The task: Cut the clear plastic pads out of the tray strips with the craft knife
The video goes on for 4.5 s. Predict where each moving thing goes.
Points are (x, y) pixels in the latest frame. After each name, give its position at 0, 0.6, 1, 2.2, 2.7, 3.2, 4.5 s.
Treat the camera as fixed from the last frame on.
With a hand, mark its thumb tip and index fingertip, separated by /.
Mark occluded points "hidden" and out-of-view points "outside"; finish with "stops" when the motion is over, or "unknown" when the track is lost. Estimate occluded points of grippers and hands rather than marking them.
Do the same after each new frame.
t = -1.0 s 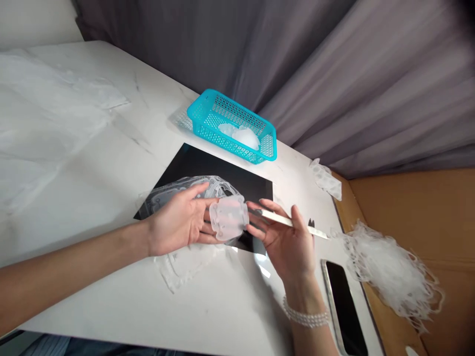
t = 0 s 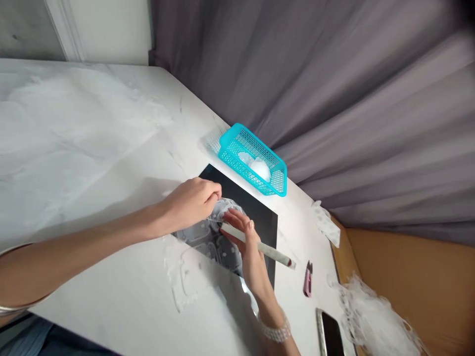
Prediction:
craft knife with white wrapped handle: (256, 244) (334, 265) (282, 263) (237, 293) (326, 278) (299, 282) (283, 247)
clear plastic tray strip: (208, 242) (223, 235) (220, 220) (215, 216) (217, 218) (224, 209) (224, 209)
clear plastic pad: (229, 253) (229, 253) (229, 253) (252, 233) (292, 247) (249, 232) (267, 238)
left hand: (213, 193)/(217, 204) (222, 227)/(234, 215) (219, 245)/(234, 231) (201, 244)/(216, 241) (210, 243)/(223, 242) (244, 220)/(245, 226) (253, 239)/(249, 230)
right hand: (251, 219)/(229, 210) (338, 245)/(312, 234) (258, 235)/(251, 228) (232, 250)/(221, 235) (312, 251)/(315, 248) (310, 252)/(259, 238) (259, 239)/(253, 247)

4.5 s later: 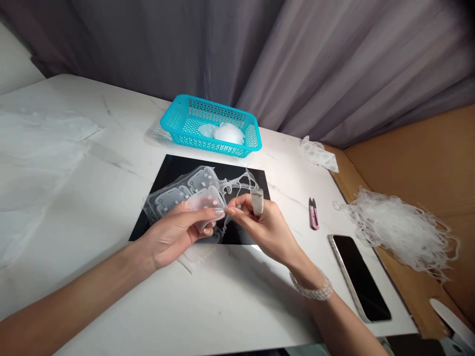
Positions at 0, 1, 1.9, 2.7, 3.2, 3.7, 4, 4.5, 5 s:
craft knife with white wrapped handle: (258, 203) (280, 207) (278, 209) (271, 197) (271, 200) (291, 200) (279, 197) (267, 199) (272, 111)
clear plastic pad: (206, 208) (210, 207) (211, 205) (217, 212) (216, 213) (216, 217) (213, 216) (208, 219) (233, 122)
left hand: (224, 209)/(222, 202) (219, 203)/(224, 200) (210, 205)/(212, 183) (207, 205)/(216, 185) (204, 204)/(214, 187) (200, 193)/(223, 198) (198, 192)/(222, 197) (200, 193)/(226, 199) (188, 184)/(197, 178)
right hand: (228, 207)/(229, 216) (232, 213)/(220, 207) (236, 211)/(227, 213) (242, 205)/(242, 210) (241, 203)/(242, 207) (257, 192)/(247, 197) (253, 192)/(246, 198) (234, 206)/(235, 214) (248, 119)/(249, 124)

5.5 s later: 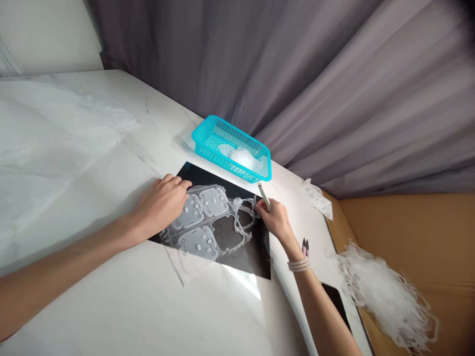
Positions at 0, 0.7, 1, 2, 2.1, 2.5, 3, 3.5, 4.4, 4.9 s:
craft knife with white wrapped handle: (265, 199) (268, 201) (324, 206) (235, 219) (241, 229) (227, 236) (317, 226) (234, 306) (247, 246) (289, 238)
clear plastic tray strip: (208, 222) (212, 222) (216, 223) (209, 223) (209, 224) (212, 223) (217, 221) (219, 210) stops
clear plastic pad: (214, 202) (214, 202) (214, 202) (214, 202) (214, 202) (215, 198) (274, 205) (203, 221) (212, 226) (218, 222)
left hand: (186, 191)/(190, 190) (192, 186)/(201, 189) (200, 202)/(209, 199) (198, 221)/(206, 220) (197, 220)/(205, 221) (198, 222)/(205, 221) (196, 220)/(210, 217) (221, 204)/(225, 219) (228, 233)/(220, 245) (229, 217)/(238, 216)
right hand: (261, 204)/(259, 206) (265, 203)/(265, 206) (308, 193)/(294, 194) (214, 205)/(209, 209) (216, 210)/(211, 215) (213, 212)/(205, 202) (292, 206)/(286, 203) (203, 281)/(187, 251) (235, 223)/(246, 230) (245, 213)/(265, 224)

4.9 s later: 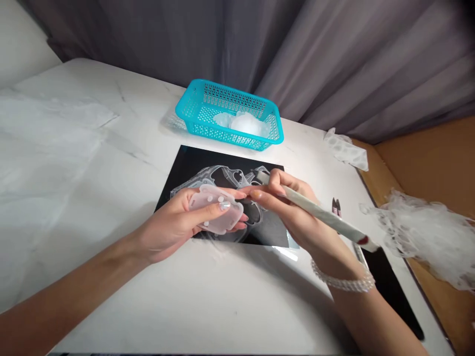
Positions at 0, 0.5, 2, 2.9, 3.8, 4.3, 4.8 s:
craft knife with white wrapped handle: (315, 211) (296, 207) (321, 195) (306, 191) (284, 194) (277, 211) (265, 236)
clear plastic tray strip: (221, 188) (221, 188) (221, 188) (221, 188) (227, 199) (230, 186) (230, 186)
clear plastic pad: (217, 211) (217, 210) (223, 204) (244, 177) hidden hidden hidden
left hand: (233, 200)/(246, 195) (225, 195)/(239, 180) (205, 175)/(240, 186) (212, 181)/(235, 192) (228, 221)/(232, 198) (220, 226)/(228, 207) (211, 239)/(221, 218)
right hand: (253, 191)/(281, 197) (240, 199)/(269, 198) (270, 169)/(292, 184) (261, 164)/(287, 174) (271, 174)/(282, 182) unknown

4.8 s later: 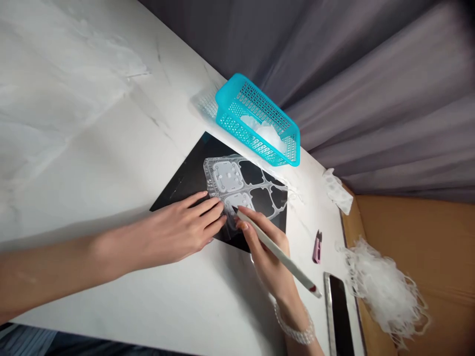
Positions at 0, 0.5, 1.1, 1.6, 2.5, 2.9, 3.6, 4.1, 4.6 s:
craft knife with white wrapped handle: (275, 250) (258, 263) (250, 275) (314, 228) (316, 249) (318, 263) (305, 253) (331, 285) (329, 276)
clear plastic tray strip: (243, 189) (244, 189) (246, 189) (248, 188) (272, 199) stops
clear plastic pad: (239, 208) (239, 208) (238, 205) (262, 207) (243, 218) (244, 221) (253, 225) (256, 228) (257, 223)
left hand: (210, 235)/(225, 217) (204, 236)/(221, 219) (205, 237)/(211, 233) (202, 238)/(214, 229) (266, 213)/(262, 209) (265, 225)/(258, 218) (274, 233)/(270, 224) (269, 225)/(271, 222) (263, 217)/(265, 212)
right hand: (244, 222)/(237, 210) (236, 224)/(223, 216) (233, 230)/(224, 212) (293, 212)/(283, 204) unknown

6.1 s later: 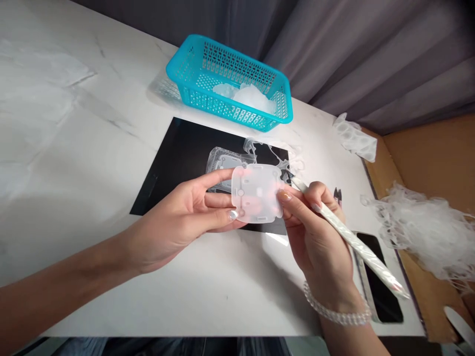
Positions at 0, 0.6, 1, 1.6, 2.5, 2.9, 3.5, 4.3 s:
craft knife with white wrapped handle: (344, 232) (349, 236) (350, 243) (350, 240) (365, 253) (339, 257) (329, 260) (336, 252)
clear plastic pad: (257, 194) (259, 191) (253, 192) (255, 190) (232, 194) (234, 196) (232, 216) (235, 232)
left hand: (254, 211)/(253, 170) (245, 200)/(243, 169) (239, 191)/(233, 167) (239, 189)/(238, 167) (234, 182)/(250, 172) (233, 187)/(252, 174) (246, 210)/(243, 215) (251, 212)/(258, 218)
right hand: (281, 193)/(314, 212) (283, 191)/(317, 211) (281, 198)/(317, 215) (283, 196)/(320, 214) (298, 196)/(325, 226) (268, 207)/(302, 228) (263, 220)/(310, 249) (267, 217)/(315, 233)

